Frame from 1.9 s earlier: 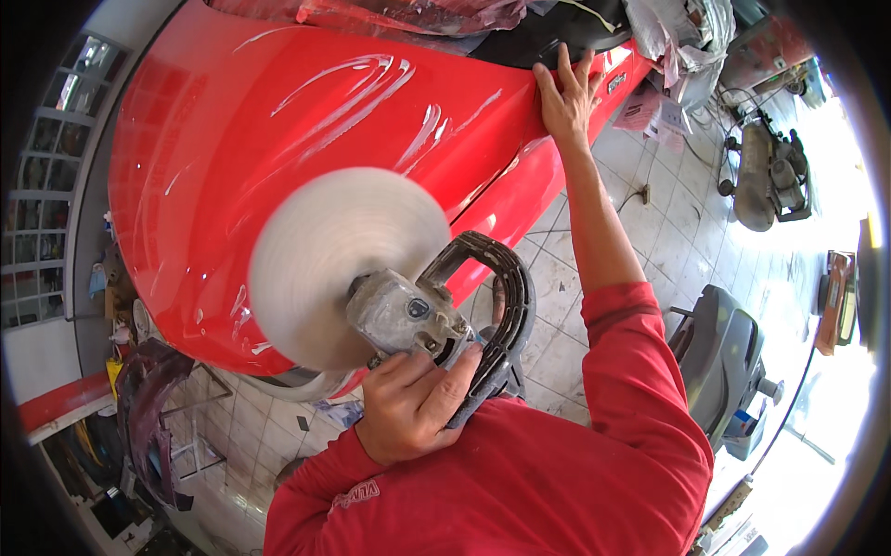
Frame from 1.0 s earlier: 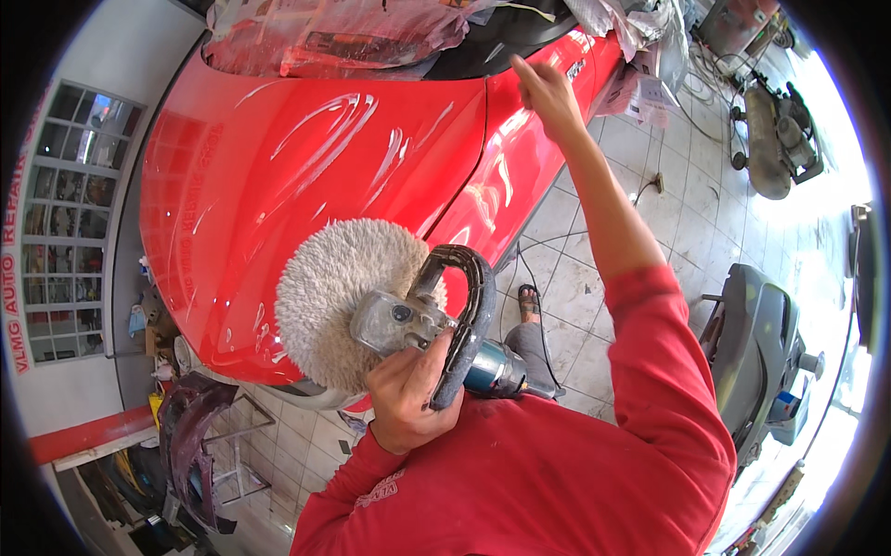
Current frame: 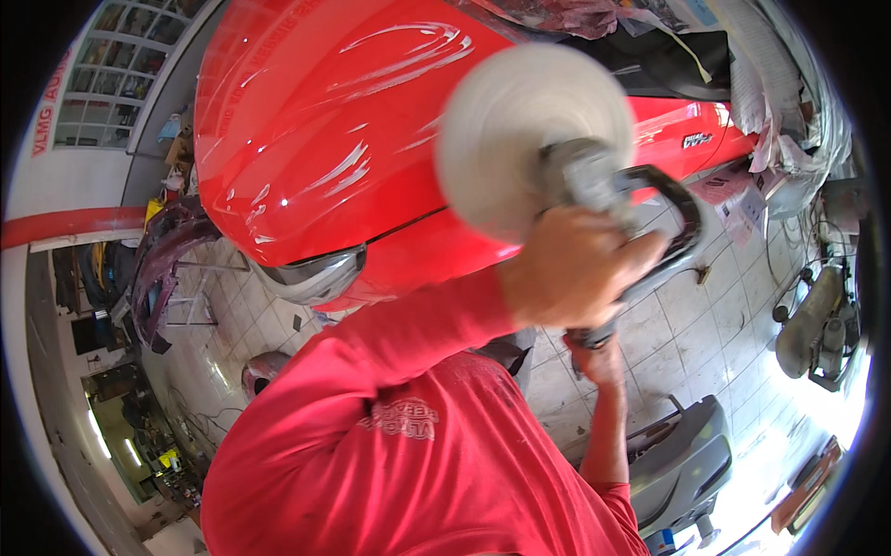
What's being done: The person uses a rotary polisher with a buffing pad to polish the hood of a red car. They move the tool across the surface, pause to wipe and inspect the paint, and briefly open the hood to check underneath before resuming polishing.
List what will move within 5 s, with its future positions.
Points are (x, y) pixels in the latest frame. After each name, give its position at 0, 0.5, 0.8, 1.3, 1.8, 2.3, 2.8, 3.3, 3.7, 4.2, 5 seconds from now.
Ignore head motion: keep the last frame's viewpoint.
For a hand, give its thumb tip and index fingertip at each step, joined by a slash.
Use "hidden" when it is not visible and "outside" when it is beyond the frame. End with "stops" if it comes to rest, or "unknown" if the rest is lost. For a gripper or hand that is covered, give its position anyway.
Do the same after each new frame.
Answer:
rotary polisher with white wool buffing pad: (578, 177) (627, 153) (540, 188) (467, 236) (499, 201) (473, 191) (328, 272) (421, 246) (300, 290) (410, 255) (532, 189)
left hand: (619, 280)/(649, 241) (677, 248)/(684, 235) (537, 301)/(552, 281) (459, 341)/(475, 320) (516, 311)/(528, 300) (479, 303)/(492, 289) (337, 350)/(335, 331) (404, 355)/(408, 331) (289, 357)/(280, 344) (408, 353)/(424, 343) (559, 286)/(595, 273)
right hand: (558, 337)/(563, 326) (568, 326)/(574, 322) (498, 342)/(505, 335) (448, 365)/(454, 351) (422, 332)/(429, 325) (428, 316)/(433, 312) (383, 357)/(387, 343) (436, 356)/(441, 344) (358, 367)/(366, 354) (396, 365)/(404, 357) (470, 327)/(476, 323)

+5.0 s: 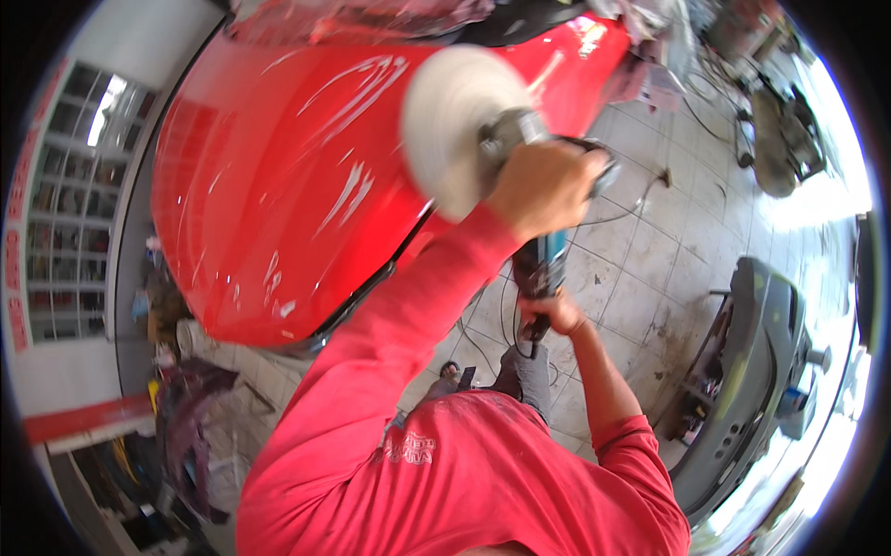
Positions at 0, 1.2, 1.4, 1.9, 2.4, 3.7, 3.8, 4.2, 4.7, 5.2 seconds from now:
rotary polisher with white wool buffing pad: (511, 146) (396, 302) (400, 292) (363, 327) (269, 347) (216, 367) (220, 375) (255, 371) (248, 349) (235, 341)
left hand: (579, 190)/(596, 161) (440, 366)/(454, 344) (446, 357)/(464, 330) (367, 422)/(373, 405) (261, 412)/(260, 406) (230, 388)/(237, 392) (232, 388)/(239, 394) (274, 415)/(278, 419) (235, 406)/(235, 395) (217, 395)/(223, 391)
right hand: (522, 307)/(525, 302) (422, 422)/(428, 414) (418, 418)/(425, 413) (380, 425)/(388, 421) (304, 414)/(311, 401) (197, 541)/(209, 542) (194, 540)/(204, 541) (183, 529)/(189, 525) (278, 402)/(285, 388) (243, 388)/(245, 380)

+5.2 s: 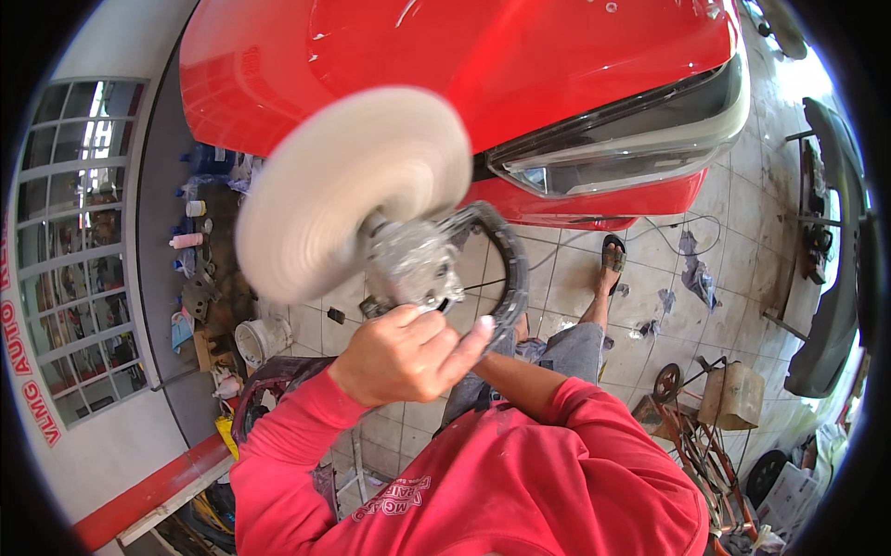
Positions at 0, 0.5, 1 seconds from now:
rotary polisher with white wool buffing pad: (404, 253) (422, 191) (609, 141)
left hand: (449, 346)/(480, 321) (477, 313)/(541, 262) (687, 235)/(749, 194)
right hand: (405, 357)/(402, 343) (443, 320)/(449, 297) (595, 337)/(596, 316)

